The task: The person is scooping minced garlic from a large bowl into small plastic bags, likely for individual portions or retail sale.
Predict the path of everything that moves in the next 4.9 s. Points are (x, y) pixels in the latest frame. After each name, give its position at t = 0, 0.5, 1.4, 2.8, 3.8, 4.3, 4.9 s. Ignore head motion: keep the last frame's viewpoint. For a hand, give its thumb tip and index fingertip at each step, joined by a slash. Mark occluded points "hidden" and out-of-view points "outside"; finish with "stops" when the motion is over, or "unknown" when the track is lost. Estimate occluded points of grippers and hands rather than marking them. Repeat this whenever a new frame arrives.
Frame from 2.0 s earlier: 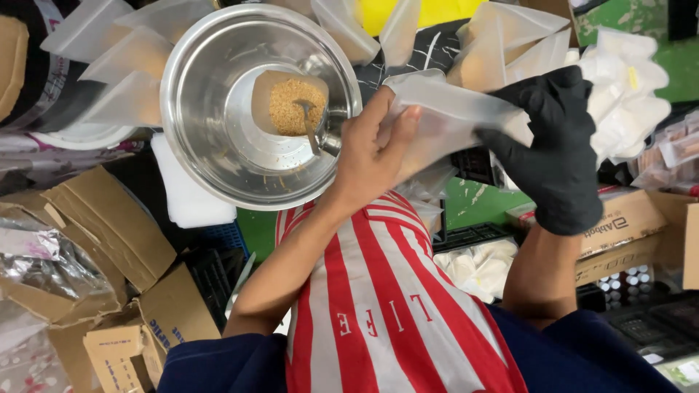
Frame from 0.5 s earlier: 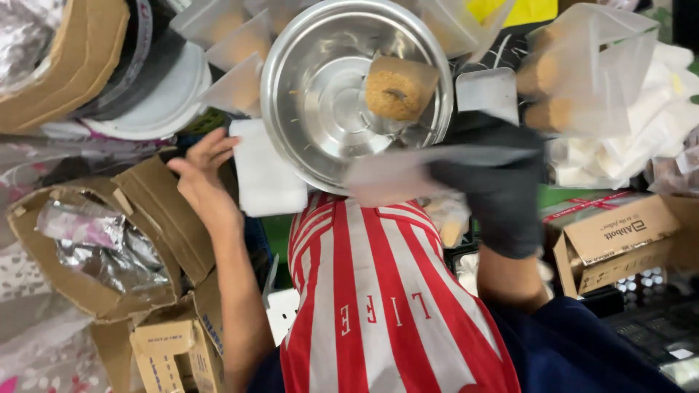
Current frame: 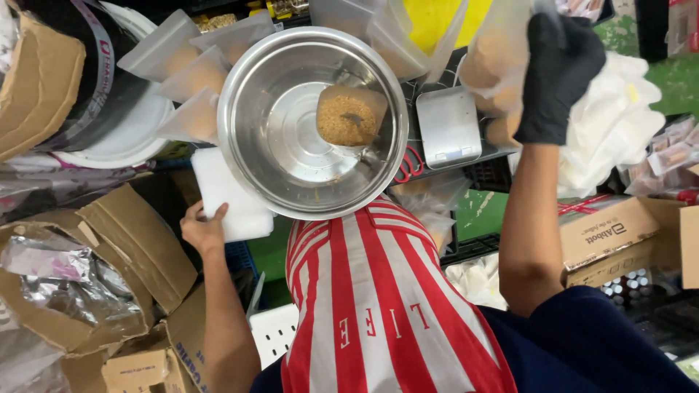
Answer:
translucent pouch of minced garlic: (505, 42) (481, 28) (452, 15) stops
translucent zip pouch: hidden (230, 196) (253, 168) (264, 180) (193, 104) (190, 127) (251, 149)
left hand: (225, 204)/(204, 202) (206, 207)/(204, 208) (214, 156)/(214, 155) (269, 213)/(261, 227) (204, 192)/(218, 169) (243, 203)/(220, 156) (185, 138)/(182, 142)
right hand: (544, 15)/(548, 20) (512, 30)/(508, 7) (293, 186)/(294, 167) (286, 215)/(303, 216) (264, 146)/(263, 151) (264, 154)/(250, 148) (265, 132)/(277, 157)

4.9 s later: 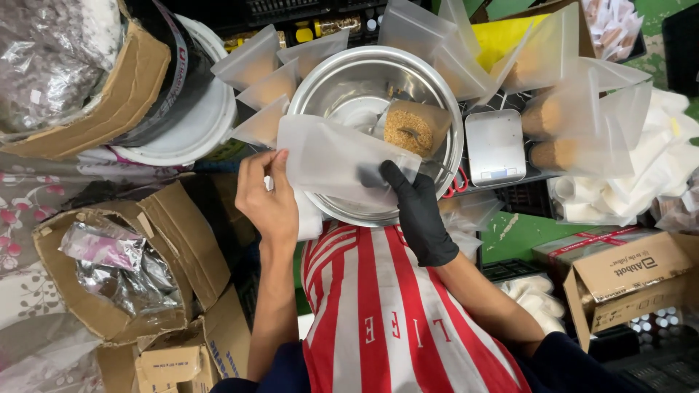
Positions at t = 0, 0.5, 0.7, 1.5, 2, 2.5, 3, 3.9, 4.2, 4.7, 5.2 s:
translucent zip pouch: (344, 163) (338, 168) (336, 164) (340, 169) (329, 247) (315, 225) (366, 185) (350, 160) (350, 158) (343, 142) (364, 142)
metal spoon: (416, 140) (416, 140) (416, 140) (416, 140) (416, 140) (416, 140) (442, 140) (453, 136) (452, 135) (463, 133) (473, 137)
left hand: (283, 148)/(278, 152) (266, 156)/(276, 170) (266, 150)/(267, 152) (268, 178)/(262, 186) (349, 270)/(365, 216) (276, 201)/(280, 169) (340, 153)/(344, 151) (350, 143)/(336, 132) (352, 142)/(336, 125) (371, 157)/(324, 110) (387, 173)/(346, 110)
right hand: (366, 148)/(368, 171) (369, 151)/(365, 168) (369, 155)/(366, 170) (390, 166)/(377, 185) (328, 267)/(316, 242) (431, 186)/(438, 136) (439, 132)/(439, 130) (477, 131)/(462, 129) (477, 127)/(462, 127) (495, 128)/(477, 128) (516, 126)/(504, 137)

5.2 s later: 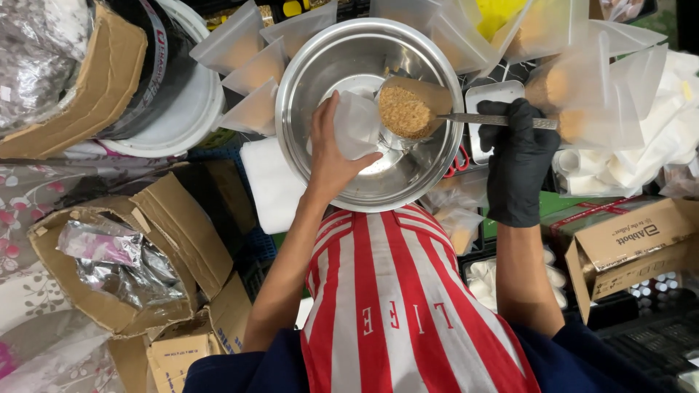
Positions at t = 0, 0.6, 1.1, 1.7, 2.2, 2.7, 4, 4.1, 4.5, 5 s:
translucent zip pouch: (356, 126) (355, 126) (370, 131) (353, 125) (383, 122) (362, 128) (377, 122) (383, 119) (362, 118) (374, 126)
metal spoon: (470, 118) (469, 110) (433, 119) (463, 115) (437, 132) (456, 114) (455, 119) (430, 123) (462, 106) (441, 121)
left hand: (381, 157)/(335, 92) (383, 155)/(337, 103) (391, 151)/(354, 104) (380, 152)/(334, 94) (406, 158)/(362, 88) (389, 149)/(344, 99) (397, 157)/(360, 86) (406, 156)/(364, 84) (392, 147)/(348, 92) (399, 150)/(358, 96)
right hand: (516, 102)/(503, 114) (508, 109)/(487, 110) (443, 108)/(428, 110) (500, 105)/(486, 106) (444, 124)/(438, 130) (465, 111)/(458, 117) (488, 110)/(471, 122) (445, 127)/(430, 151) (495, 105)/(477, 110) (463, 113)/(446, 113)

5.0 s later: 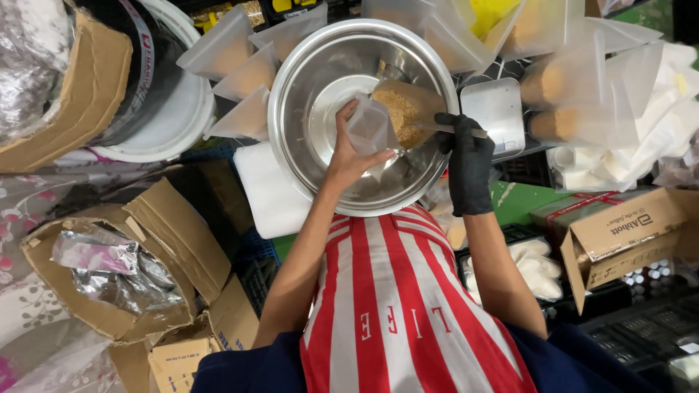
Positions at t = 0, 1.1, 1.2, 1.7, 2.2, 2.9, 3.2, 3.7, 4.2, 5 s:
metal spoon: (439, 128) (473, 125) (472, 127) (456, 128) (432, 118) (461, 112) (475, 111) (461, 116) (434, 133) (468, 121)
left hand: (396, 154)/(354, 99) (386, 154)/(346, 97) (391, 154)/(350, 94) (395, 150)/(338, 96) (403, 153)/(360, 99) (387, 144)/(338, 102) (396, 147)/(352, 97) (398, 148)/(346, 106) (401, 164)/(362, 116) (390, 155)/(343, 109)
right hand: (461, 116)/(443, 116) (518, 121)/(505, 126) (514, 123)/(496, 126) (485, 137)/(465, 142) (434, 104)/(426, 110) (502, 100)/(487, 105) (520, 95)/(500, 105) (479, 128)/(473, 132) (451, 118)/(432, 124) (508, 110)/(494, 115)

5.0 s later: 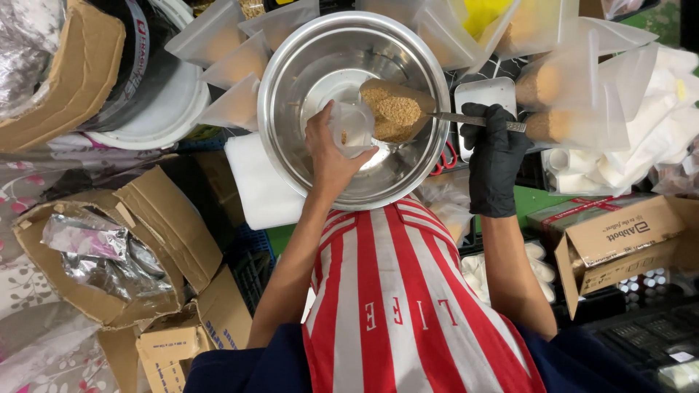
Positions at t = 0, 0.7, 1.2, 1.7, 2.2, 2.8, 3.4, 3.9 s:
translucent zip pouch: (352, 128) (352, 125) (366, 127) (341, 130) (354, 124) (353, 123) (325, 127) (327, 131)
metal spoon: (453, 117) (432, 133) (406, 125) (435, 123) (452, 123) (394, 142) (415, 124) (435, 123)
left hand: (377, 149)/(330, 101) (380, 149)/(330, 100) (387, 158)/(352, 101) (364, 150)/(323, 108) (380, 151)/(331, 96) (372, 148)/(329, 96) (353, 146)/(303, 103) (352, 148)/(303, 103)
right hand: (493, 107)/(479, 112) (457, 138)/(438, 135) (413, 116)/(404, 116) (466, 116)/(448, 112) (490, 119)/(474, 121) (409, 152)/(406, 150) (434, 116)/(421, 119) (468, 114)/(452, 116)

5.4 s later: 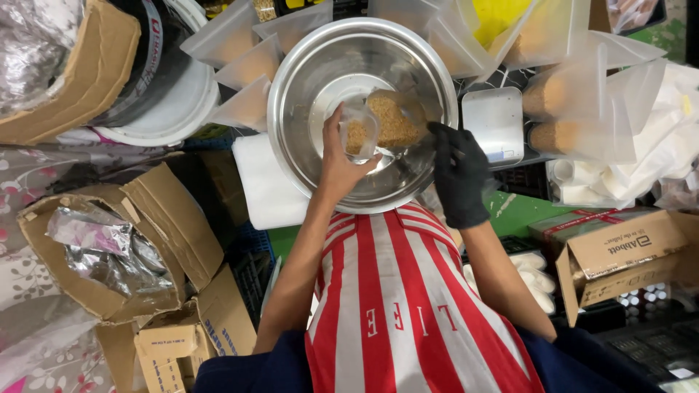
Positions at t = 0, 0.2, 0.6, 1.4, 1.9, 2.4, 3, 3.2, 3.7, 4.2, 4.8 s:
translucent zip pouch: (358, 131) (361, 135) (353, 134) (363, 130) (350, 148) (558, 127) (556, 117) (556, 117) (556, 117) (566, 111) (414, 111)
metal spoon: (434, 135) (409, 124) (443, 128) (394, 143) (417, 135) (409, 137) stops
left hand: (381, 157)/(341, 103) (384, 162)/(343, 101) (377, 155)/(333, 103) (378, 155)/(337, 96) (376, 168)/(325, 107) (577, 166)/(555, 77) (544, 175)/(525, 85) (513, 171)/(499, 119) (503, 154)/(499, 117) (552, 139)/(567, 74) (444, 135)/(360, 61)
right hand: (443, 132)/(432, 126) (408, 122)/(404, 117) (469, 117)/(455, 116) (405, 169)/(403, 169) (419, 140)/(418, 127) (605, 170)/(560, 150) (659, 186)/(608, 165) (669, 176)/(619, 153) (666, 170)/(622, 153) (657, 196)/(649, 227) (419, 176)/(425, 143)

